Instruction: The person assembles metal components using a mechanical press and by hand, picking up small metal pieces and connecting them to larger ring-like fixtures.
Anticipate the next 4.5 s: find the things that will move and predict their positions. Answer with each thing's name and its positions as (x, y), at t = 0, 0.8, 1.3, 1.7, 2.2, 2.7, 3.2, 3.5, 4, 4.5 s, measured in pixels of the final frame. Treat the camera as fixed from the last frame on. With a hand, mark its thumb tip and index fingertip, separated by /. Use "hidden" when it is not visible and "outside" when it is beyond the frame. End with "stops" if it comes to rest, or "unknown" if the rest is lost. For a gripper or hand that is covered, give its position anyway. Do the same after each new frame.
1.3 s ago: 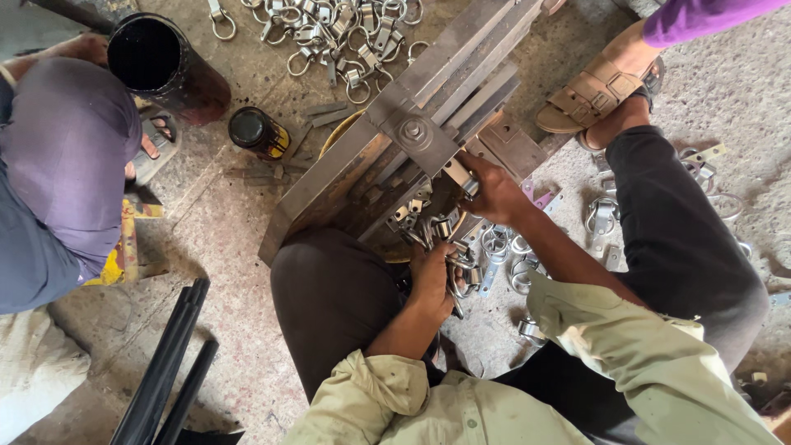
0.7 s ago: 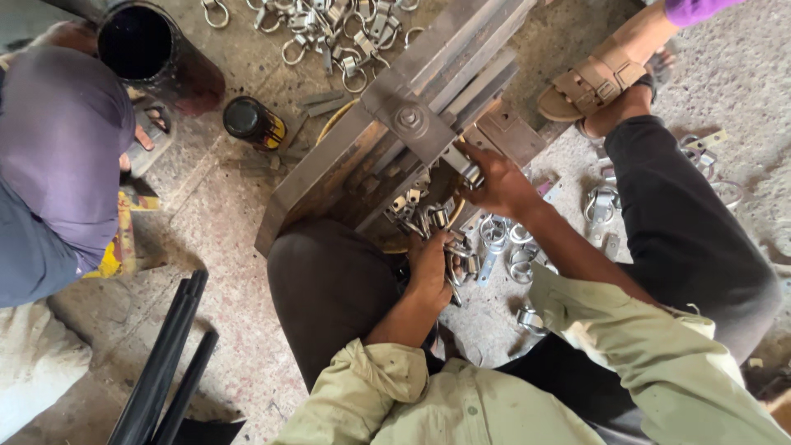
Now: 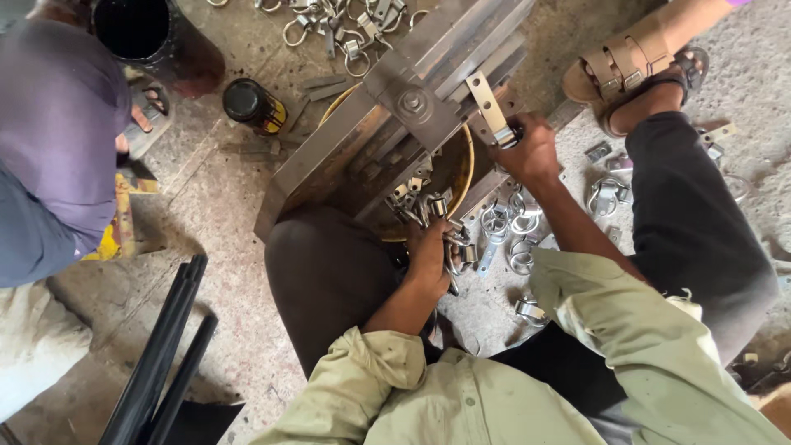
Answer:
bunch of metal ring fixtures: (433, 222) (433, 221) (434, 225) (433, 223) (440, 218) (452, 226) (436, 199) stops
metal strap with ring: (493, 114) (469, 144) (462, 155) (461, 153) outside hidden hidden hidden hidden hidden
metal strap with ring: hidden hidden hidden hidden hidden hidden (487, 125) (477, 131) (460, 150) (469, 151)
left hand: (450, 229)/(444, 227) (453, 229)/(441, 225) (444, 220)/(450, 224) (441, 228)/(442, 227) (449, 224)/(456, 217) (462, 226)/(457, 217) (453, 179)/(456, 188) (444, 178)/(451, 190) (441, 179)/(450, 193) (436, 180)/(448, 195)
right hand: (490, 152)/(507, 128) (454, 163)/(466, 132) (451, 170)/(464, 138) (459, 177)/(468, 142) (608, 68)/(612, 52) (466, 202)/(461, 206) (482, 162)/(496, 96) (472, 159)/(478, 112) (455, 179)/(459, 128) (470, 176)/(470, 132)

